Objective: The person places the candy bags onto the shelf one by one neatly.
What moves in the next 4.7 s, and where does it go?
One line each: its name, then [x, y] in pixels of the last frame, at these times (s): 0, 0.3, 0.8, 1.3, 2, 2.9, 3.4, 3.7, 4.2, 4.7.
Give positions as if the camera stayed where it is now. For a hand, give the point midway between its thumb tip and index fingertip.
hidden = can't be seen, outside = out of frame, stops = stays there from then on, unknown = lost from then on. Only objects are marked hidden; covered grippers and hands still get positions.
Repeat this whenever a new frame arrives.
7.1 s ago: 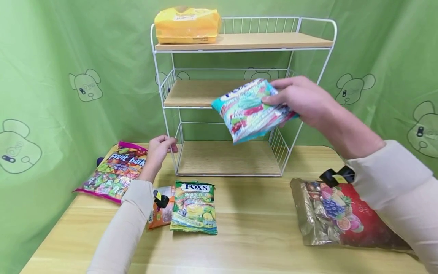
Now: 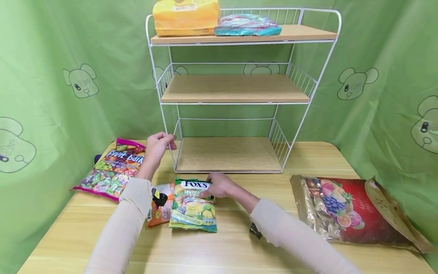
green Fox's candy bag: [194, 205] [196, 204] [214, 204] [236, 199] [241, 198] [241, 198] [242, 198] [243, 197] stops
right hand: [214, 188] [216, 187] [230, 185] [249, 180] [257, 178] [260, 190] [262, 186] [262, 184] stops

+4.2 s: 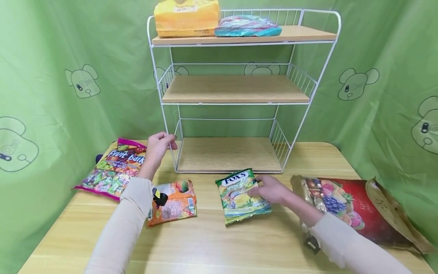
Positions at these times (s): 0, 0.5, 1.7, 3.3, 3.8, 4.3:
green Fox's candy bag: [242, 196] [243, 194] [253, 165] hidden hidden hidden
right hand: [261, 184] [261, 182] [273, 156] unknown

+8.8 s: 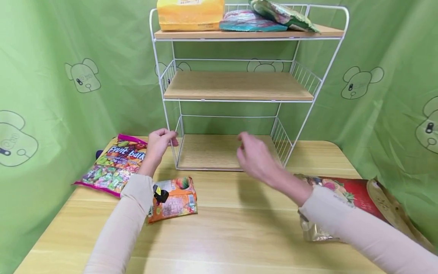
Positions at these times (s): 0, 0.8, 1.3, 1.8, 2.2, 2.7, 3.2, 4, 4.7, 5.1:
orange Fox's candy bag: [173, 199] [173, 199] [173, 199] [173, 199] [177, 198] [196, 194] [218, 193] [220, 193] [221, 192] [222, 189]
right hand: [251, 144] [201, 206] [188, 210] [186, 211] [191, 210] [213, 204] [235, 203] [232, 198] [226, 197] [229, 191]

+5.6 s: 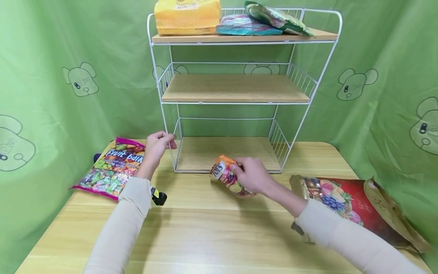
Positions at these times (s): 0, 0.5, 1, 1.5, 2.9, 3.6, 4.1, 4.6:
orange Fox's candy bag: [232, 177] [239, 191] [241, 195] [241, 195] [240, 194] [240, 190] [248, 182] [266, 149]
right hand: [241, 166] [254, 174] [259, 180] [262, 193] [259, 187] [261, 180] [268, 170] [291, 136]

